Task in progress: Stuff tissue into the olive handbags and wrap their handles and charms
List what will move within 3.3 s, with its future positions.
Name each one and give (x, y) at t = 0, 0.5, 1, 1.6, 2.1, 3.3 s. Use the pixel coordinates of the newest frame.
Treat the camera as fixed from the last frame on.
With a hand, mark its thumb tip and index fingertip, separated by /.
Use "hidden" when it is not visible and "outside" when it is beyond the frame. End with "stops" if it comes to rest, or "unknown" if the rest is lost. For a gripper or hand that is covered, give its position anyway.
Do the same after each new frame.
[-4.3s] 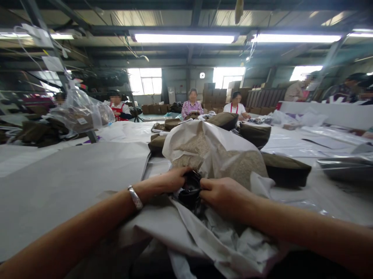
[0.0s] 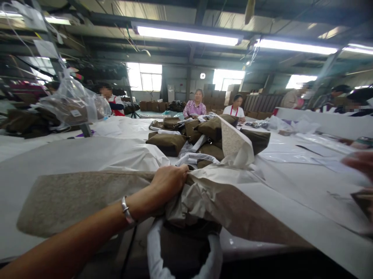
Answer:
white tissue paper sheet: (184, 194) (183, 199) (192, 208) (200, 214) (196, 206) (187, 188)
olive handbag with white-wrapped handles: (186, 240) (186, 239) (203, 243) (205, 228) (204, 228) (202, 202)
left hand: (185, 173)/(185, 174) (187, 177)/(192, 170) (189, 226)/(194, 194) (211, 250)/(209, 219) (203, 201)/(203, 204) (138, 197)/(148, 190)

